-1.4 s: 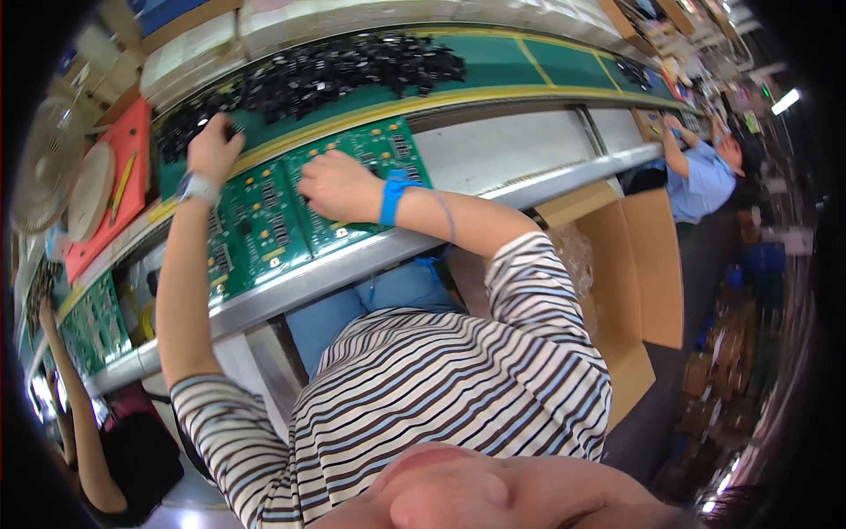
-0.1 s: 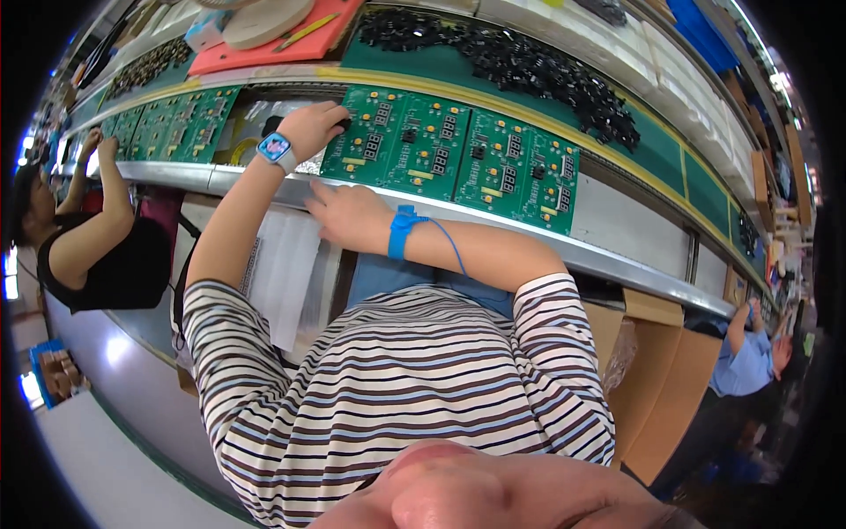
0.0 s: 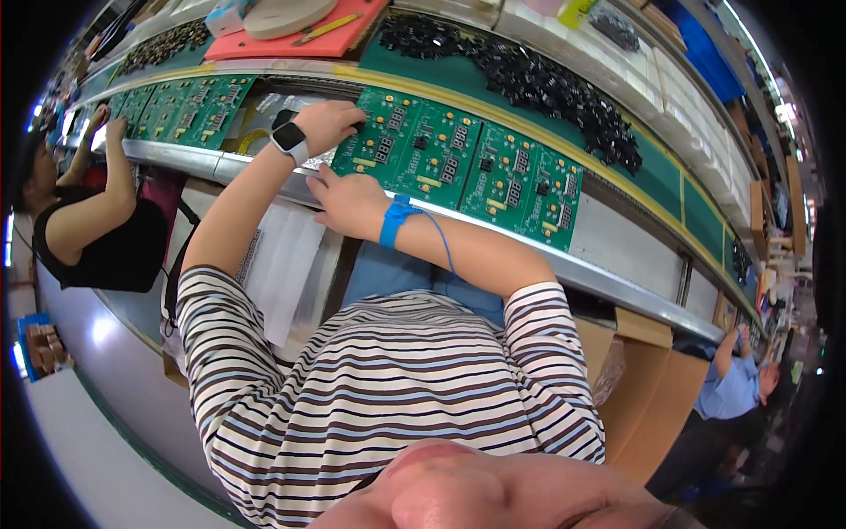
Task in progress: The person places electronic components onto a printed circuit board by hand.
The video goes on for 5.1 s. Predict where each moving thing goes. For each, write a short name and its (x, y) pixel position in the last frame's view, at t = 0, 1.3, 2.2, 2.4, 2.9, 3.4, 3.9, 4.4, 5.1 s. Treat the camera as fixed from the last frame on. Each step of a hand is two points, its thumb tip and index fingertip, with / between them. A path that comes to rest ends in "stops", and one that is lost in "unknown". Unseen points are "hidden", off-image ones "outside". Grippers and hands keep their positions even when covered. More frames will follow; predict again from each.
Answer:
green circuit board panel: (407, 145) (724, 270) stops
green circuit board panel: (211, 111) (211, 111) (321, 129) (341, 133) (428, 150) (427, 153) (427, 153) (427, 153) (468, 164)
green circuit board panel: (167, 111) (172, 113) (236, 113) (248, 113) (312, 121) (316, 129) stops
small black capacitor: hidden hidden hidden hidden (508, 81) (509, 101) (442, 154) (442, 156) (483, 168)
small black capacitor: hidden hidden hidden hidden hidden (408, 56) (369, 126) (378, 134) (419, 144)
left hand: (352, 131)/(358, 119) (173, 130)/(153, 134) (235, 147)/(217, 123) (251, 156)/(233, 125) (375, 112)/(372, 90) (409, 59)/(411, 50) (366, 130)/(371, 119) (375, 138)/(382, 130) (408, 147)/(421, 133)
right hand: (317, 220)/(315, 182) (588, 255)/(596, 250) (535, 152)/(536, 138) (507, 101)/(510, 91) (499, 82)/(510, 78) (503, 104)/(507, 95) (440, 161)/(439, 149) (443, 164)/(440, 149) (386, 235)/(385, 199)

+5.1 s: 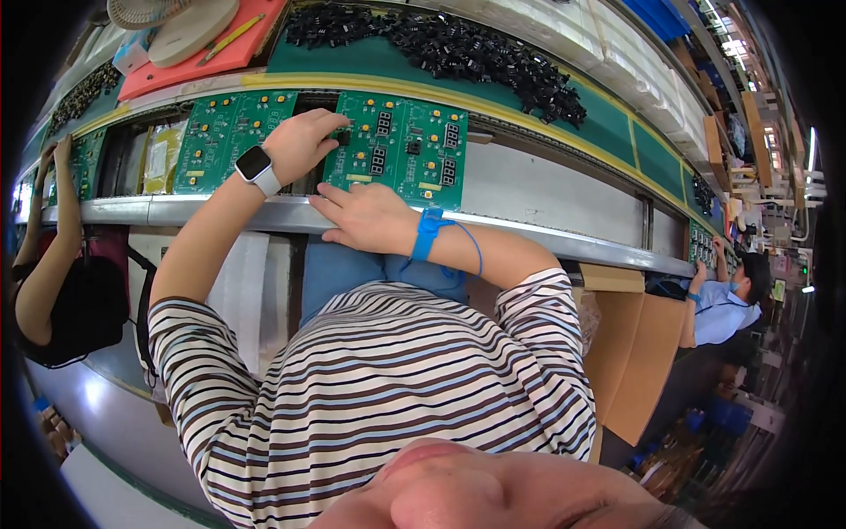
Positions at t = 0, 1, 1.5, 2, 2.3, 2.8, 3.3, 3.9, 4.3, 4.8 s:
green circuit board panel: (397, 148) (614, 202) (629, 217) stops
white foam sheet of digit displays: (241, 294) (241, 294) (220, 292) (218, 294) (217, 292) (218, 292) (217, 301) stops
left hand: (332, 143)/(342, 125) (196, 330)/(181, 323) (231, 343)/(210, 339) (232, 344)/(212, 339) (235, 347)/(212, 340) (237, 348)/(215, 340) (204, 340)/(186, 340) (201, 272)/(188, 263) (194, 244)/(196, 255) (193, 240)/(200, 244)
right hand: (328, 239)/(318, 202) (579, 217)/(588, 206) (277, 300)/(259, 289) (233, 335)/(221, 332) (237, 340)/(219, 333) (239, 340)/(220, 332) (212, 267)/(196, 252) (229, 276)/(209, 263) (226, 277)/(206, 270) (225, 278)/(199, 273)

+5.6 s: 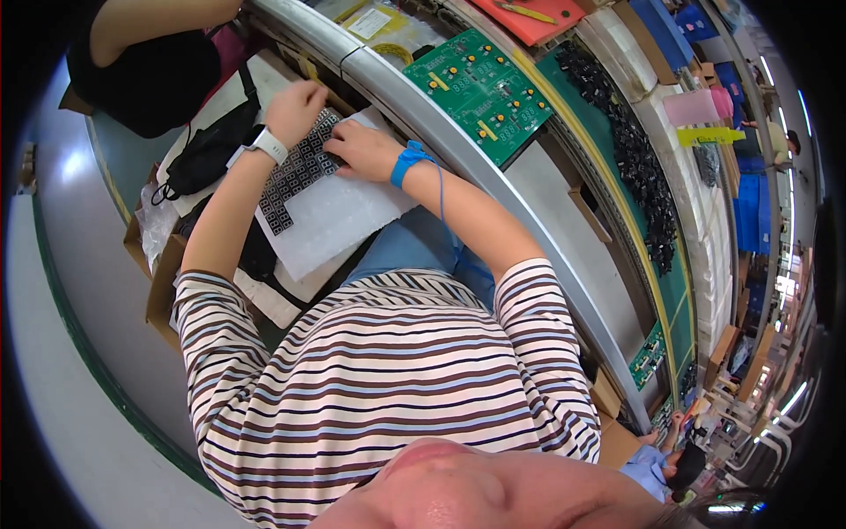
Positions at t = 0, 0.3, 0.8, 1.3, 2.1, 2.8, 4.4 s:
green circuit board panel: (478, 95) (479, 96) (518, 136) (560, 178) stops
seven-segment display module: hidden hidden hidden hidden hidden (440, 126) (600, 207)
left hand: (327, 93)/(321, 95) (398, 53)/(397, 50) (462, 101)/(461, 92) (320, 185)/(307, 159) (318, 177)/(309, 154) (397, 134)/(403, 118) (515, 189)/(530, 159)
right hand: (340, 171)/(332, 152) (337, 173)/(325, 152) (342, 174)/(331, 149) (342, 169)/(330, 148) (340, 166)/(335, 149) (431, 146)/(446, 111) (586, 217)/(600, 194)

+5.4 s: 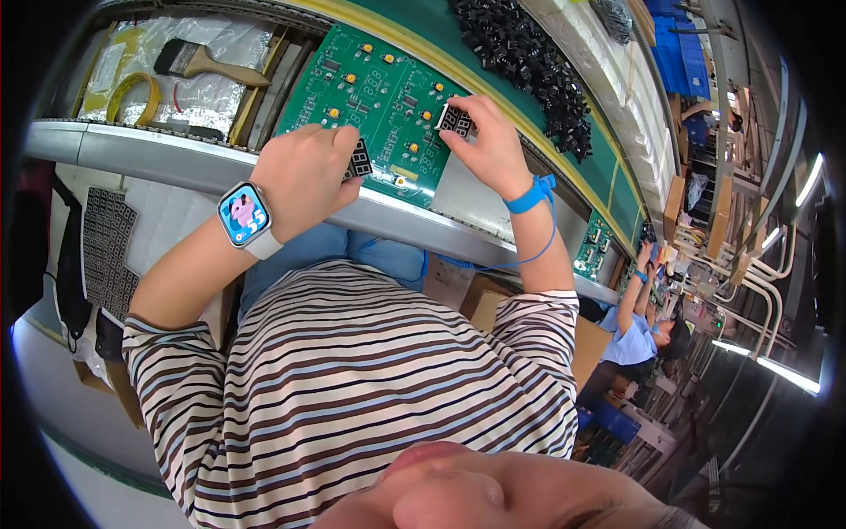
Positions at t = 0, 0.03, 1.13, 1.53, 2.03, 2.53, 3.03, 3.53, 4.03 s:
seven-segment display module: (452, 127) (452, 127) (468, 125) (445, 162) stops
right hand: (446, 135)/(451, 104) (446, 135)/(451, 104) (450, 140)/(453, 115) (426, 176)/(438, 142) (425, 176)/(443, 162) (434, 180)/(445, 167) stops

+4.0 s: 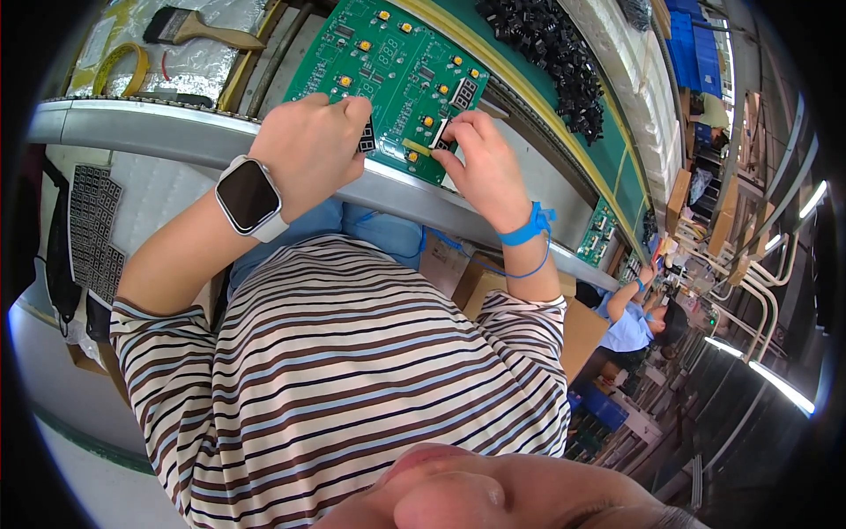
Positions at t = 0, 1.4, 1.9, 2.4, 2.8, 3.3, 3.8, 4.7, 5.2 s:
seven-segment display module: (465, 93) (483, 97) (485, 99) (476, 99) stops
seven-segment display module: (366, 130) hidden hidden hidden (379, 142) (380, 129) (386, 132) (410, 81) (421, 59)
left hand: (352, 152)/(348, 120) (353, 143)/(349, 133) (354, 145)/(354, 131) (357, 142)/(356, 131) (359, 153)/(357, 126) (361, 153)/(363, 117) (373, 150)/(378, 102) (375, 152)/(383, 123) (378, 167)/(383, 119)
right hand: (440, 158)/(450, 140) (475, 114)/(487, 84) (475, 117)/(487, 86) (471, 117)/(483, 87) (468, 115)/(476, 85) (475, 102)/(484, 80) (398, 152)/(386, 111) unknown

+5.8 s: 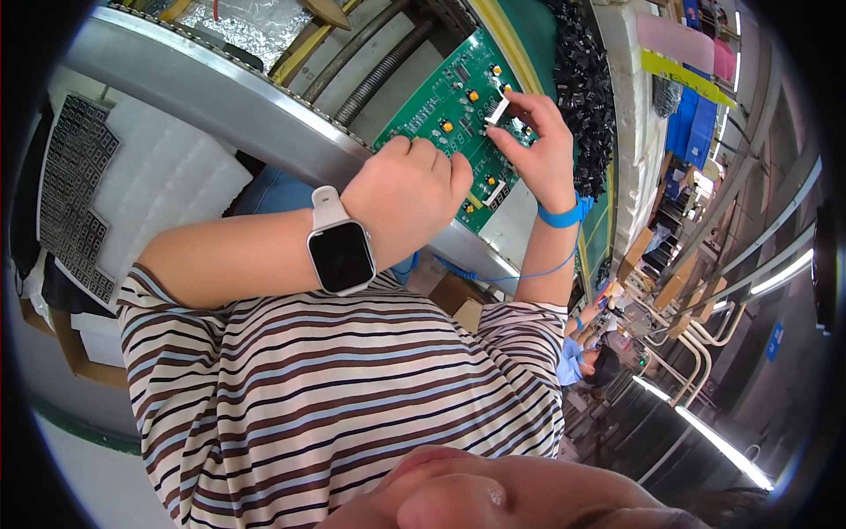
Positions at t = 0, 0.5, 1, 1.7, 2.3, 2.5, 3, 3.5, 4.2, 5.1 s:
left hand: (431, 190)/(448, 161) (430, 201)/(443, 169) (426, 195)/(437, 167) (420, 198)/(427, 167) (423, 147)/(461, 119) (418, 139)/(456, 113) (419, 140)/(454, 114) (420, 145)/(454, 116) (412, 225)/(426, 195) (533, 55)/(535, 39)
right hand: (491, 131)/(503, 96) (491, 138)/(507, 101) (488, 131)/(502, 97) (484, 107)/(498, 85) (489, 146)/(501, 142) (469, 146)/(479, 143) (452, 134)/(460, 131) (451, 137)/(460, 131) (425, 148)/(437, 130) (547, 99)/(557, 102)

